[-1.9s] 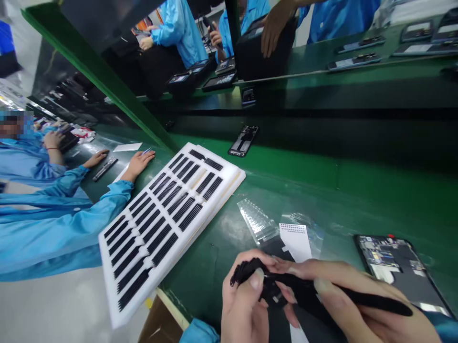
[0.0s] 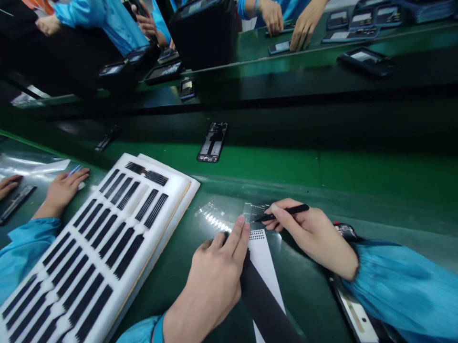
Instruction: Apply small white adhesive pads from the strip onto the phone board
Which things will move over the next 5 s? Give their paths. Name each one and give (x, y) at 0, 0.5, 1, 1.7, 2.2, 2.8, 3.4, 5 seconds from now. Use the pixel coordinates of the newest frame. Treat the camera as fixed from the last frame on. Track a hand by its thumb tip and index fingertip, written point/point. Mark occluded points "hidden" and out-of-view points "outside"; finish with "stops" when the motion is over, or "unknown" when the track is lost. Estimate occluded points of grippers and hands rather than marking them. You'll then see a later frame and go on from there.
black tweezers: (283, 212) (289, 212) (297, 251) (300, 224) (277, 230) (279, 234) (275, 233) (376, 236)
small black plastic phone parts: hidden (228, 249) (234, 270) (229, 259) hidden hidden hidden hidden
left hand: (225, 263)/(247, 226) (237, 248)/(240, 227) (245, 271)/(258, 258) (242, 263)/(250, 239) (198, 302)/(229, 261) (217, 285)/(245, 244) (221, 281)/(246, 245) unknown
right hand: (271, 209)/(266, 219) (281, 207)/(270, 218) (282, 243)/(269, 260) (289, 215)/(279, 236) (267, 228)/(266, 245) (270, 234)/(262, 238) (267, 233)/(258, 241) (365, 232)/(338, 228)

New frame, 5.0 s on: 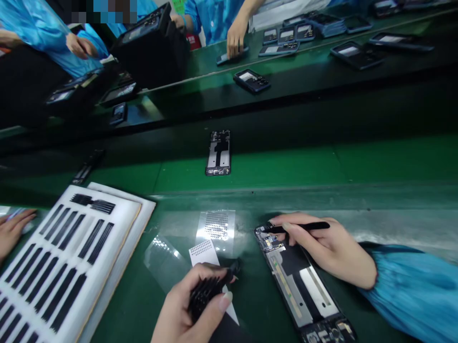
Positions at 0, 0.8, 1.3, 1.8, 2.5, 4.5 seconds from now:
black tweezers: (297, 227) (319, 204) (319, 202) (320, 200) (330, 221) (224, 254)
small black plastic phone parts: hidden outside outside outside (200, 322) outside
right hand: (288, 226)/(272, 225) (308, 190)/(303, 205) (303, 192)/(307, 207) (304, 192)/(306, 208) (313, 231)/(312, 242) (219, 221)/(225, 251)

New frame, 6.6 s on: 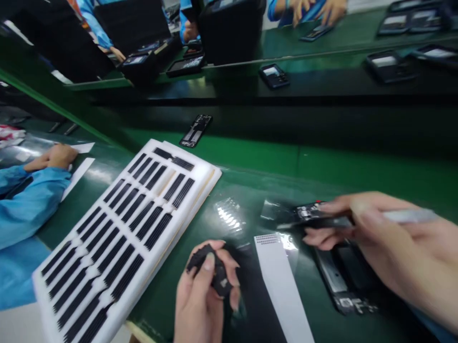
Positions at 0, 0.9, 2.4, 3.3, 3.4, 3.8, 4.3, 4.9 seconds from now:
black tweezers: (354, 221) (322, 243) (337, 217) (363, 253) (361, 253) (379, 236) (316, 244) (310, 244)
small black plastic phone parts: (211, 269) (264, 279) (284, 252) (296, 266) (295, 265) (270, 248) hidden hidden
left hand: (216, 258)/(222, 247) (234, 272)/(261, 247) (265, 248)/(285, 224) (303, 264)/(313, 251) (300, 262)/(311, 251) (272, 248)/(276, 227) (215, 283)/(248, 257) (217, 280)/(245, 254)
right hand: (336, 216)/(311, 223) (314, 244)/(300, 242) (327, 211)/(315, 218) (351, 243)/(328, 247) (350, 243)/(327, 243) (365, 224)/(345, 250) (310, 241)/(296, 236) (300, 244)/(286, 239)

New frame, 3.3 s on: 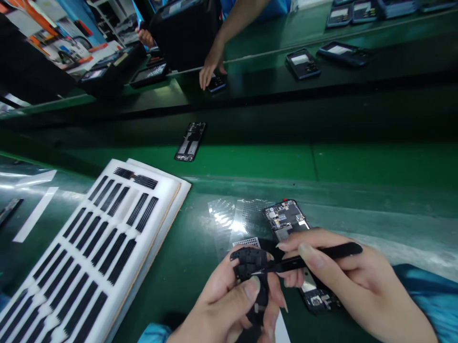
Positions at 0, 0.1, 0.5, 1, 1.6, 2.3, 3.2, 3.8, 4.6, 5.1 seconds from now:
black tweezers: (308, 259) (307, 258) (321, 238) (278, 249) (272, 251) (276, 249) (251, 242) (251, 231) (255, 236) (254, 237)
small black plastic phone parts: (252, 281) (252, 280) (228, 265) hidden hidden hidden hidden hidden (236, 287) (238, 290)
left hand: (259, 278)/(269, 261) (257, 275)/(268, 260) (230, 265)/(237, 239) (189, 307)/(224, 270) (191, 303)/(220, 267) (197, 301)/(228, 267) (211, 298)/(238, 258) (212, 295)/(235, 259) (215, 301)/(236, 261) (217, 301)/(236, 261)
right hand: (298, 250)/(279, 256) (297, 249)/(279, 252) (309, 227)/(296, 256) (272, 247)/(261, 243) (264, 252)/(252, 248) (269, 245)/(260, 247) (243, 243)/(240, 256) (241, 228)/(232, 231) (248, 239)/(242, 245) (246, 242)/(243, 252)

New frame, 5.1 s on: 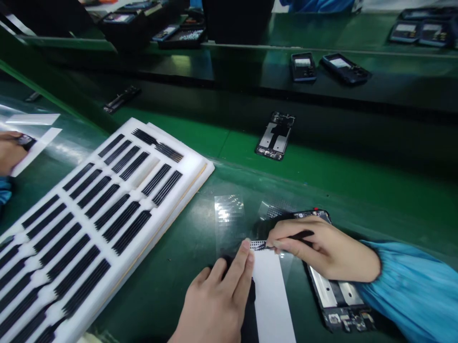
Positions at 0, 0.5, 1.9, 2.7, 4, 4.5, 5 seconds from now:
black tweezers: (288, 239) (285, 239) (285, 239) (326, 306) (351, 215) (356, 230) (374, 201)
small black plastic phone parts: (249, 288) (250, 289) (249, 287) (255, 320) hidden hidden outside
left hand: (224, 294)/(250, 257) (226, 290)/(250, 255) (225, 289)/(250, 256) (267, 328)/(287, 324) unknown
right hand: (278, 243)/(272, 252) (277, 237)/(259, 231) (278, 240)/(259, 231) (321, 294)/(294, 288) (343, 208)/(344, 243) (339, 223)/(322, 222) (385, 194)/(350, 196)

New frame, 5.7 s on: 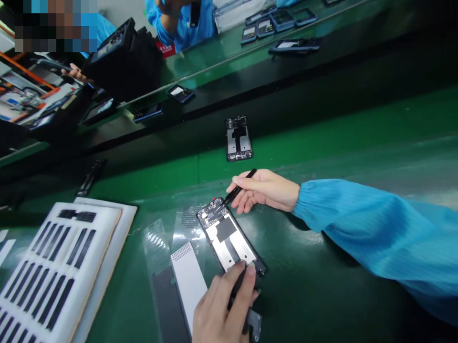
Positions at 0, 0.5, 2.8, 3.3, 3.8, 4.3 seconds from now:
black tweezers: (239, 187) (240, 186) (215, 241) (155, 254) (144, 258) (104, 306)
small black plastic phone parts: (252, 322) (251, 320) hidden (149, 303) (152, 305) outside
right hand: (232, 180)/(230, 193) (231, 179)/(230, 192) (190, 211)/(213, 240) (143, 256)/(154, 264) (130, 256)/(144, 266) (87, 307)/(98, 330)

